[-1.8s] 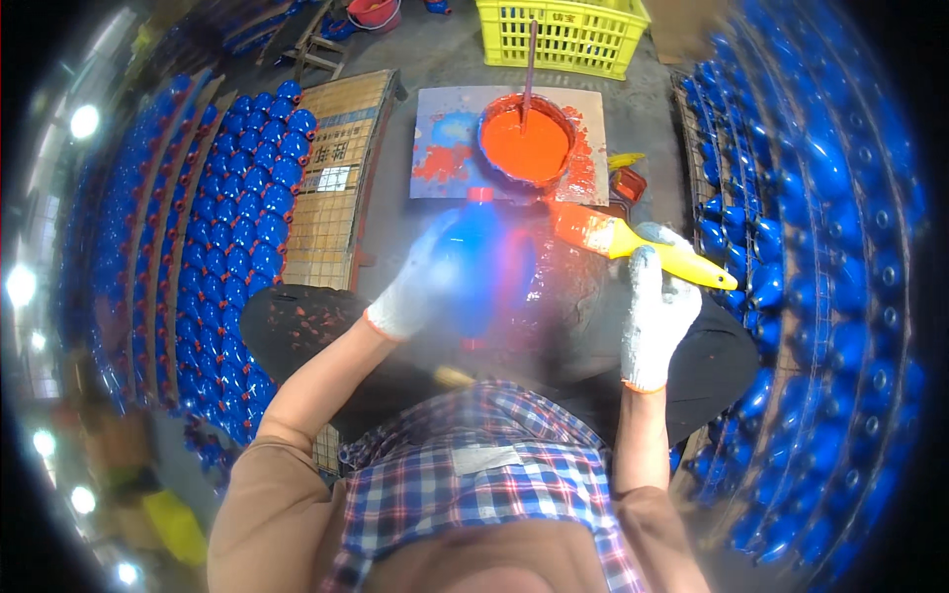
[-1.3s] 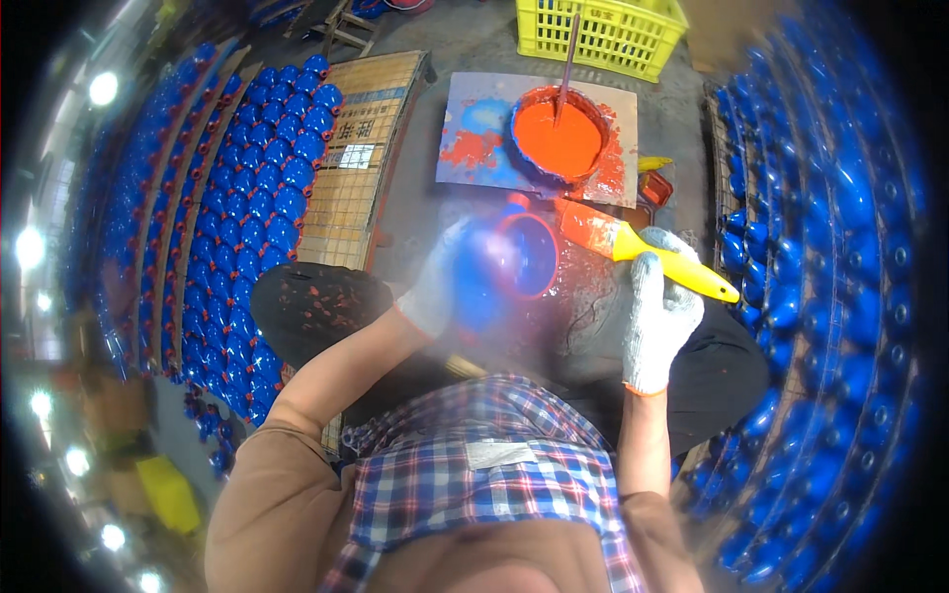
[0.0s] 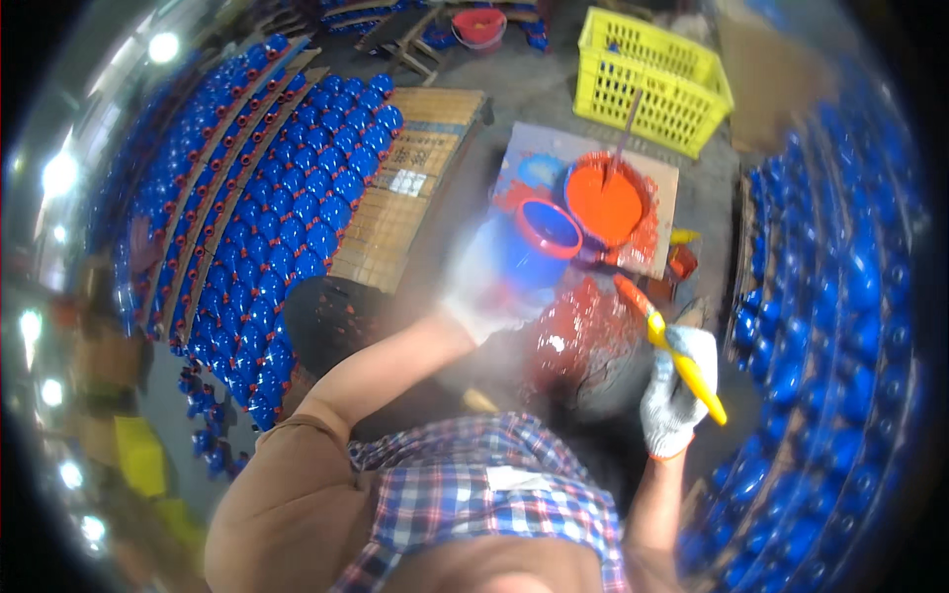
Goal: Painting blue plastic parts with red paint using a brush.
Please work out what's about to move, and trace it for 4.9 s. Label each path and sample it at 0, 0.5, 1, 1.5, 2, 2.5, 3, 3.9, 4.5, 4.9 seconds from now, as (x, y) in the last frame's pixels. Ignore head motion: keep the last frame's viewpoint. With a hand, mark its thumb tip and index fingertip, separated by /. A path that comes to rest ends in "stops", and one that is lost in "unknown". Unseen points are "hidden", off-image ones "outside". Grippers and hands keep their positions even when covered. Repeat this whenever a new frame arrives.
yellow-handled paintbrush: (663, 335) (629, 272) (478, 171) (456, 180) (452, 206) (449, 211) (444, 205) (907, 259) hidden hidden
blue plastic valve housing: (537, 249) (341, 168) (347, 202) (379, 188) (420, 107) (411, 103) stops
left hand: (507, 215)/(550, 230) (307, 146)/(385, 127) (319, 191)/(355, 172) (351, 194)/(380, 185) (437, 113)/(409, 108) (423, 110)/(400, 103) (391, 178)/(385, 171) (407, 278)/(400, 266) (412, 263)/(416, 262) (385, 269)/(384, 265)
right hand: (663, 348)/(665, 336) (627, 283)/(631, 270) (475, 188)/(467, 170) (440, 206)/(437, 191) (442, 226)/(436, 207) (438, 228)/(431, 212) (435, 224)/(428, 209) (884, 281)/(885, 275) unknown

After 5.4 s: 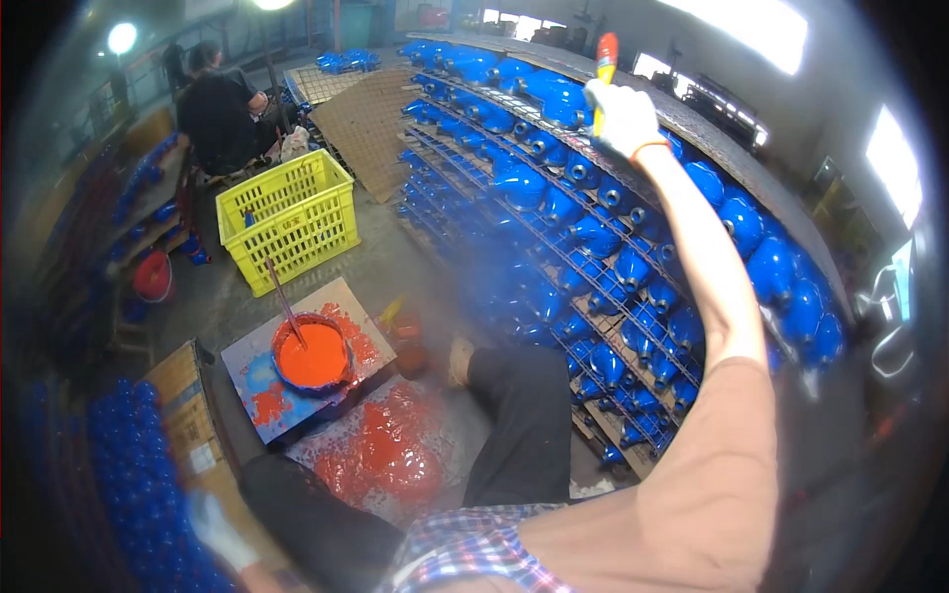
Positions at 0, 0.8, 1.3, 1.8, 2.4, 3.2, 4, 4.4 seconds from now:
yellow-handled paintbrush: (602, 86) (467, 186) (400, 367) (393, 388) (366, 411) (394, 414) (409, 382) (406, 383)
blue plastic valve housing: (630, 148) (409, 326) (337, 457) (355, 498) (364, 491) (337, 496) (339, 472) (351, 472)
left hand: (207, 501)/(198, 493) (260, 455)/(254, 431) (284, 452)/(326, 435) (372, 514)/(340, 471) (359, 514)/(334, 467) (322, 481)/(351, 462) (360, 504)/(325, 450) (340, 494)/(327, 450)
right hand: (598, 108)/(593, 98) (445, 249)/(462, 219) (437, 331)/(397, 348) (388, 378)/(392, 384) (362, 425)/(358, 418) (410, 425)/(401, 411) (414, 374)/(408, 364) (400, 390)/(397, 376)

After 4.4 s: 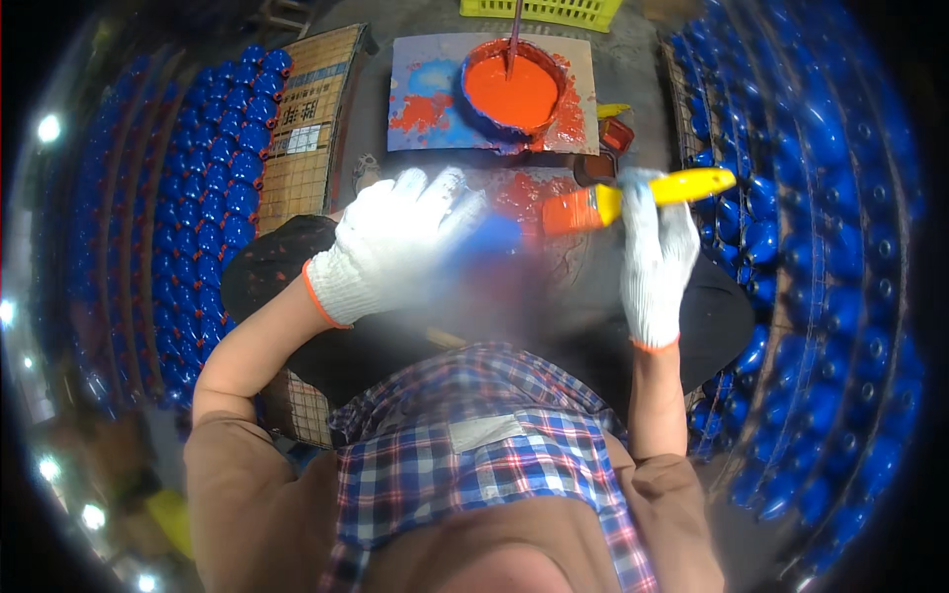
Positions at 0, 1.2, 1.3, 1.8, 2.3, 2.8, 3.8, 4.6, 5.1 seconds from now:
yellow-handled paintbrush: (630, 197) (648, 191) (635, 166) (565, 102) (612, 137) (601, 158) (630, 225) (605, 261) (555, 120)
blue plastic valve housing: (482, 245) (419, 145) (420, 156) (427, 217) (481, 217) (506, 239) (493, 227) (462, 187) (471, 239)
left hand: (446, 260)/(475, 201) (346, 132)/(446, 131) (361, 123)/(446, 134) (387, 167)/(446, 175) (463, 260)/(481, 227) (477, 287)/(509, 291) (480, 258)/(496, 201) (432, 154)/(470, 159) (454, 250)/(477, 190)
right hand: (620, 199)/(624, 181) (660, 191)/(657, 174) (647, 163)/(642, 150) (557, 104)/(567, 100) (629, 124)/(614, 127) (606, 143)/(592, 140) (611, 220)/(610, 201) (591, 269)/(594, 256) (552, 99)/(553, 113)

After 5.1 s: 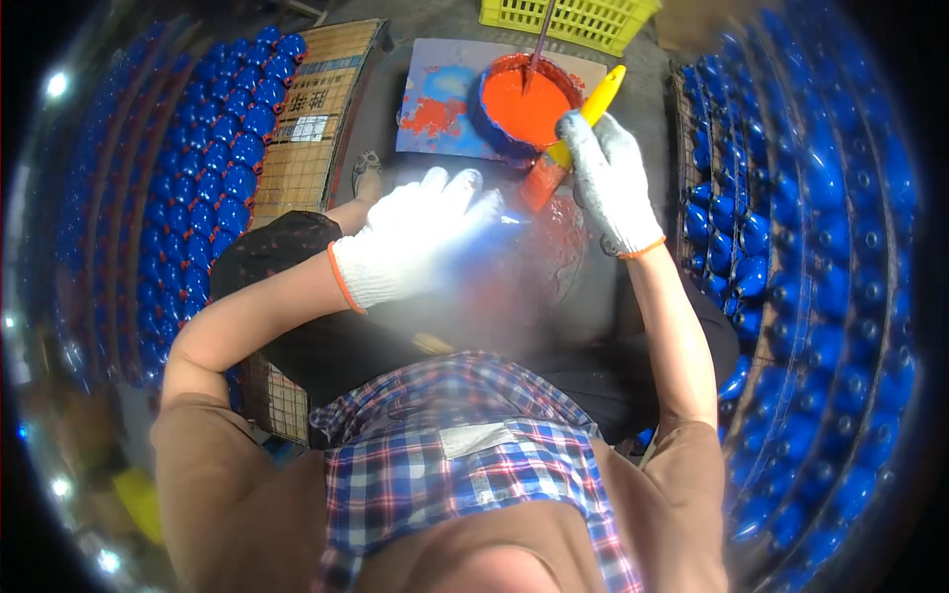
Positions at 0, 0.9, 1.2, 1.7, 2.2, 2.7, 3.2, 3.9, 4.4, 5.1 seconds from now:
yellow-handled paintbrush: (571, 141) (582, 216) (597, 219) (635, 252) (633, 224) (595, 278) (636, 273) (626, 254) (468, 143) (364, 101)
blue plastic valve housing: (474, 249) (448, 224) (456, 212) (483, 222) (476, 214) (478, 203) (467, 204) (417, 140) (182, 191) (264, 170)
left hand: (455, 258)/(486, 201) (452, 203)/(507, 212) (483, 182)/(533, 206) (472, 299)/(494, 158) (482, 274)/(470, 155) (497, 266)/(476, 166) (442, 149)/(487, 157) (360, 125)/(435, 132) (140, 200)/(185, 158) (257, 165)/(266, 160)
right hand: (572, 121)/(569, 133) (590, 239)/(596, 212) (600, 241)/(609, 214) (642, 266)/(650, 243) (639, 230)/(646, 207) (577, 285)/(594, 264) (630, 289)/(640, 270) (621, 266)/(634, 253) (468, 145)/(460, 127) (356, 123)/(349, 106)

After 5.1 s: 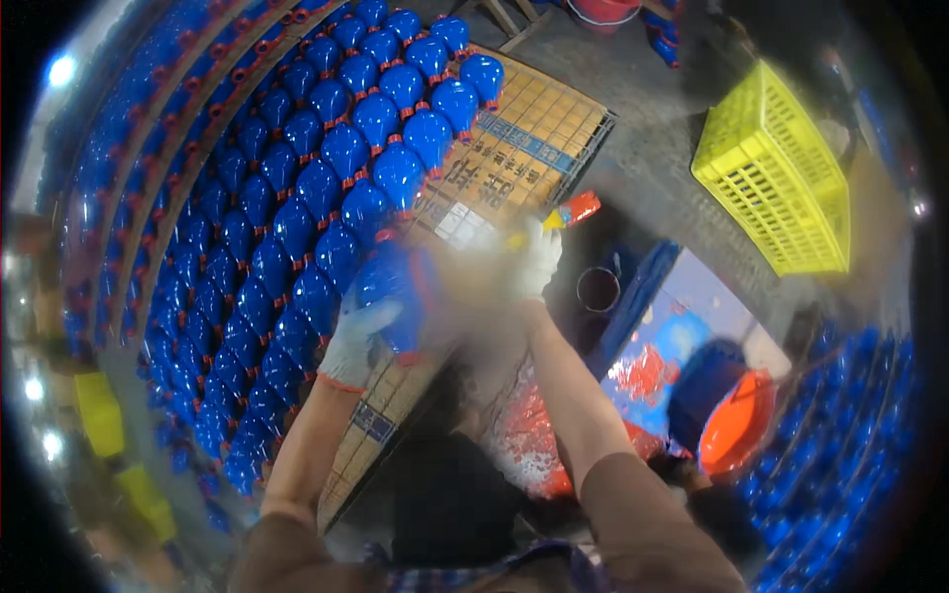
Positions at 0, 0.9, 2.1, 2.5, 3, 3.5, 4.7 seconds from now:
yellow-handled paintbrush: (546, 224) (530, 245) (638, 316) hidden hidden hidden (715, 542)
blue plastic valve housing: (394, 296) (498, 55) hidden hidden hidden hidden hidden
left hand: (393, 302)/(396, 264) (517, 62)/(483, 40) (426, 338)/(424, 320) (477, 340)/(481, 318) (437, 366)/(447, 347) (389, 412)/(381, 379) (599, 562)/(619, 534)
right hand: (522, 243)/(526, 220) (501, 268)/(505, 240) (599, 343)/(609, 333) (836, 540)/(839, 539) unknown

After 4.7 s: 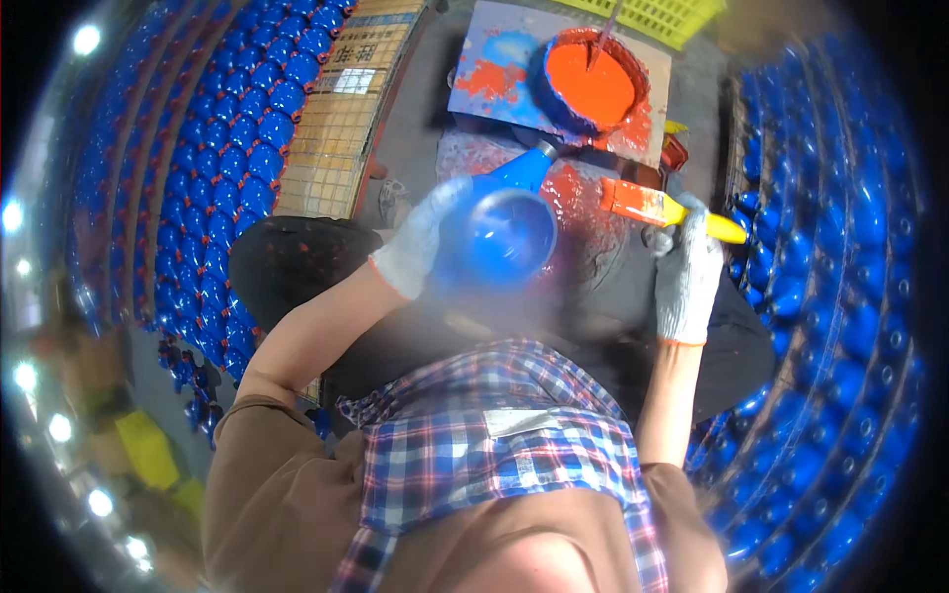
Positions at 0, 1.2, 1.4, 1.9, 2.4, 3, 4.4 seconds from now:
yellow-handled paintbrush: (675, 212) (666, 270) (663, 264) (647, 221) (716, 259) (696, 288) (721, 240)
blue plastic valve housing: (500, 227) (539, 281) (530, 296) (534, 250) (572, 301) (553, 300) (497, 166)
left hand: (452, 176)/(509, 194) (523, 307)/(520, 236) (522, 271)/(529, 245) (532, 227)/(588, 233) (532, 335)/(571, 238) (518, 290)/(549, 225) (406, 99)/(525, 107)
right hand: (697, 207)/(671, 199) (647, 268)/(649, 253) (659, 275)/(662, 259) (653, 242)/(653, 215) (743, 258)/(730, 235) (700, 287)/(700, 264) (753, 246)/(741, 227)

